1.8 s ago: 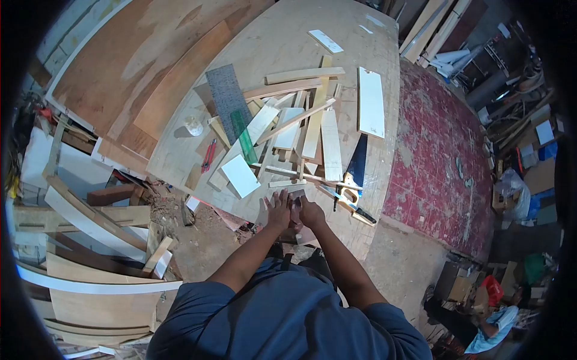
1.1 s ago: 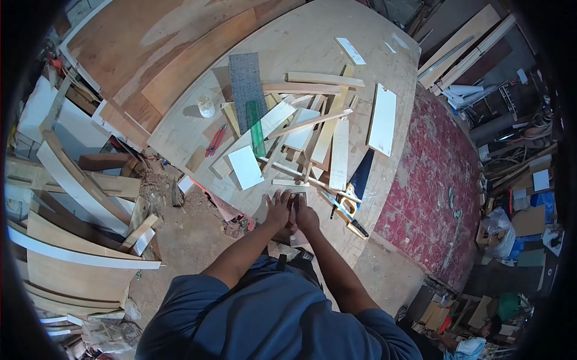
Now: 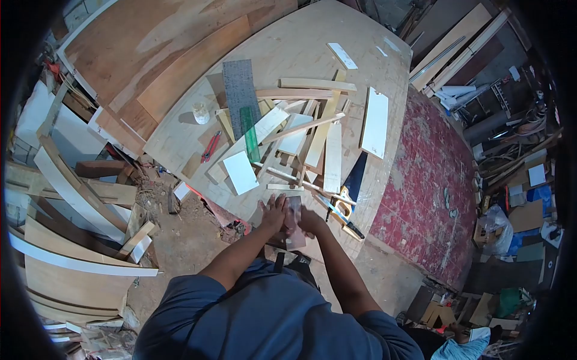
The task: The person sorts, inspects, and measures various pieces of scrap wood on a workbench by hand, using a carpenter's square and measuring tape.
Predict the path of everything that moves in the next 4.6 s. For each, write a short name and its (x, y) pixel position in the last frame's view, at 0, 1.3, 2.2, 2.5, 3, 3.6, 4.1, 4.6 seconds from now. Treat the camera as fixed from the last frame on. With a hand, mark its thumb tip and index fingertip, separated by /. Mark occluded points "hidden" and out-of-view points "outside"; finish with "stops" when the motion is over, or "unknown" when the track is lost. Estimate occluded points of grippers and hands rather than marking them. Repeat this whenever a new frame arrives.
right hand: (299, 221)/(300, 211) (298, 202)/(301, 196) (296, 226)/(296, 222) (297, 207)/(301, 198) (298, 203)/(301, 196) (295, 208)/(298, 199) (299, 206)/(301, 196) (295, 214)/(295, 206)

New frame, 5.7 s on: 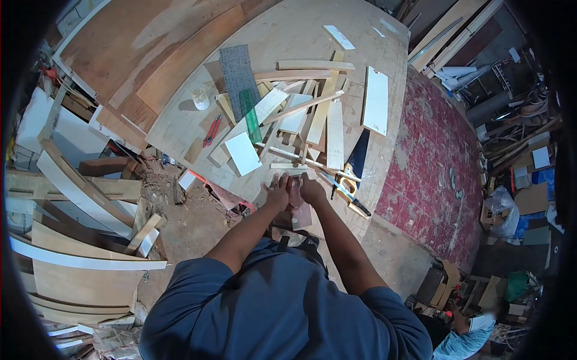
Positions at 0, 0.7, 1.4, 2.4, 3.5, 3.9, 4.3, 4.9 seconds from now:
short pale wood strip: hidden (322, 182) (322, 187) (303, 198) (293, 200) (290, 201) stops
right hand: (301, 184)/(304, 176) (317, 178)/(318, 170) (325, 180)/(322, 165) (308, 200)/(304, 185) (304, 200)/(302, 198) (296, 192)/(299, 183) (297, 185)/(301, 178) (295, 184)/(300, 178)

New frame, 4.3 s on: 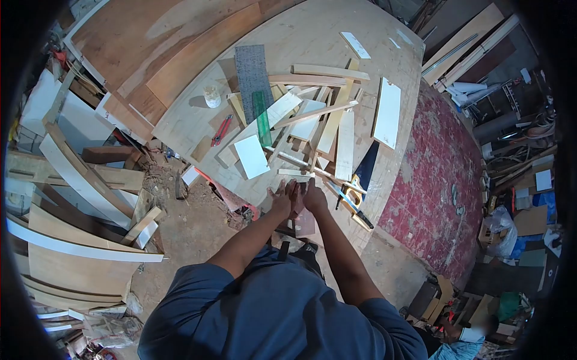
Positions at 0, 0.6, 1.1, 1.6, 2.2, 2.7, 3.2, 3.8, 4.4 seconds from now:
left hand: (297, 218)/(299, 187) (296, 211)/(299, 186) (296, 209)/(298, 180) (296, 213)/(298, 186) (295, 203)/(298, 185) (296, 215)/(298, 186) (296, 214)/(298, 185) (293, 206)/(298, 183) (292, 205)/(298, 181)
right hand: (304, 193)/(309, 186) (302, 192)/(308, 186) (303, 193)/(309, 186) (304, 194)/(309, 188) (303, 194)/(307, 189) (299, 200)/(305, 194) (302, 207)/(304, 205) (304, 213)/(306, 211) (306, 215)/(304, 210)

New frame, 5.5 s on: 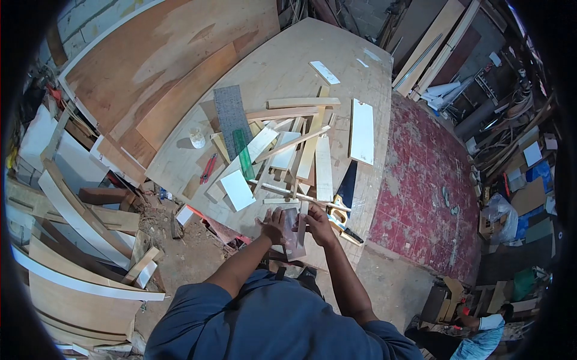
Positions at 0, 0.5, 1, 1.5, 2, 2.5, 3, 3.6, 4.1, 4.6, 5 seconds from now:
reddish-brown sanding block: (292, 233) (292, 233) (292, 233) (289, 225) (288, 216) (296, 212) (294, 211) (292, 214) (289, 215) (293, 229) (297, 226)
short pale wood strip: (302, 223) (314, 227) (317, 229) (318, 231) (312, 228) (310, 213) (311, 210) (308, 215) (302, 226) (303, 221) (297, 244)
left hand: (288, 244)/(283, 212) (287, 243)/(283, 212) (291, 232)/(279, 205) (286, 213)/(287, 210) (287, 192)/(298, 189) (289, 180)/(305, 180) (293, 181)/(308, 178) (290, 184)/(306, 183) (292, 188)/(305, 186) (296, 198)/(308, 197) (309, 208)/(316, 199)
right hand: (303, 214)/(302, 211) (321, 213)/(302, 210) (328, 212)/(305, 208) (328, 213)/(307, 209) (308, 213)/(309, 207) (305, 207)/(307, 198) (308, 214)/(309, 203) (305, 222)/(306, 213) (301, 228)/(300, 219) (306, 226)/(306, 215) (298, 247)/(295, 240)

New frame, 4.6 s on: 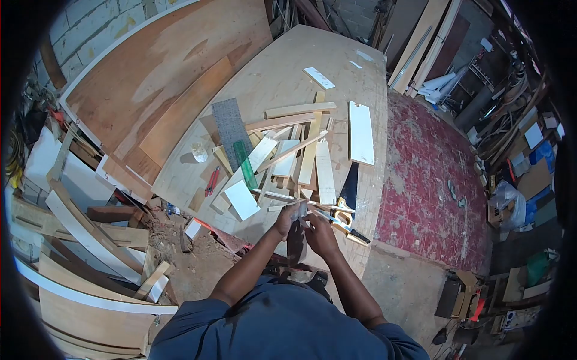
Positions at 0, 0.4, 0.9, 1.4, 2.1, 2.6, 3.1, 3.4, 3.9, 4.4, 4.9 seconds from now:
reddish-brown sanding block: (297, 233) (301, 230) (290, 216) (342, 215) (386, 223) (356, 215) (327, 217) (311, 221) (304, 238) stops
short pale wood strip: (305, 224) (302, 248) (332, 225) (371, 223) (406, 221) (379, 200) (354, 197) (337, 223) (308, 244) stops
left hand: (297, 203)/(309, 201) (310, 212)/(317, 202) (280, 186)/(292, 181) (335, 184)/(344, 178) (385, 197)/(387, 187) (347, 182)/(355, 176) (310, 183)/(322, 177) (293, 193)/(307, 193) (295, 225)/(290, 221) (296, 248)/(290, 218) (297, 246)/(289, 217)
right hand: (308, 229)/(307, 219) (303, 251)/(299, 244) (334, 216)/(334, 210) (378, 211)/(378, 202) (411, 206)/(399, 194) (386, 184)/(378, 178) (361, 190)/(363, 188) (338, 224)/(344, 220) (311, 251)/(317, 246) (305, 250)/(305, 231) (302, 250)/(304, 237)

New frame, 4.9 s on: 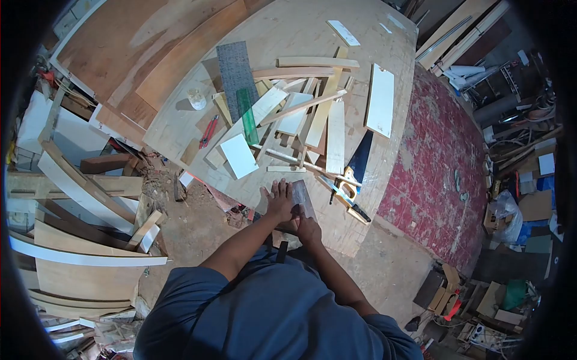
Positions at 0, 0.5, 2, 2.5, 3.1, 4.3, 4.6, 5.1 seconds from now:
short pale wood strip: (301, 213) (300, 200) (296, 222) (295, 223) (295, 222) (294, 216) (309, 238) (309, 238)
right hand: (298, 221)/(303, 206) (299, 209)/(300, 192) (301, 209)/(299, 198) (307, 207)/(303, 192) (303, 211)/(301, 196) (300, 208)/(300, 194) (309, 227)/(308, 219) (306, 225)/(306, 214)

